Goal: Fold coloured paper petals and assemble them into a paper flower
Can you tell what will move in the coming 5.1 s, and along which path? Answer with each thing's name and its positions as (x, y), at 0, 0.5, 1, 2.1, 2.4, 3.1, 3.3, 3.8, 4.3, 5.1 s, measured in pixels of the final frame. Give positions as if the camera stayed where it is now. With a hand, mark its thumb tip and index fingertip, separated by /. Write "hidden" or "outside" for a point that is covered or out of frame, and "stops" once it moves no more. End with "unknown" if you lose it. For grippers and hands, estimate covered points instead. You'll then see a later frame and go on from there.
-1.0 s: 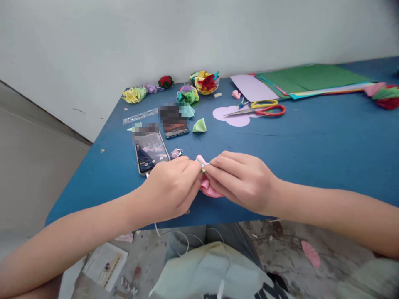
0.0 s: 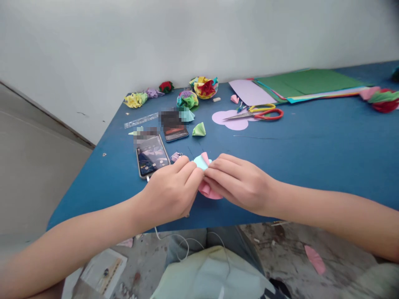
pink, green and blue paper flower: (206, 174) (205, 175) (204, 161) (204, 168) (203, 165) (197, 165) (198, 163) (197, 154) stops
left hand: (197, 182)/(196, 186) (203, 194)/(200, 189) (194, 178)/(194, 184) (197, 180)/(205, 176) (197, 168)/(190, 162) (207, 178)/(209, 148) (208, 177)/(209, 144) (201, 163)/(199, 138) (186, 144)/(192, 137) (200, 161)/(191, 145)
right hand: (205, 183)/(210, 182) (212, 186)/(212, 189) (204, 185)/(205, 179) (207, 178)/(208, 179) (211, 173)/(206, 173) (211, 178)/(204, 173) (209, 178)/(204, 172) (211, 167)/(205, 162) (213, 151)/(203, 141) (213, 161)/(212, 163)

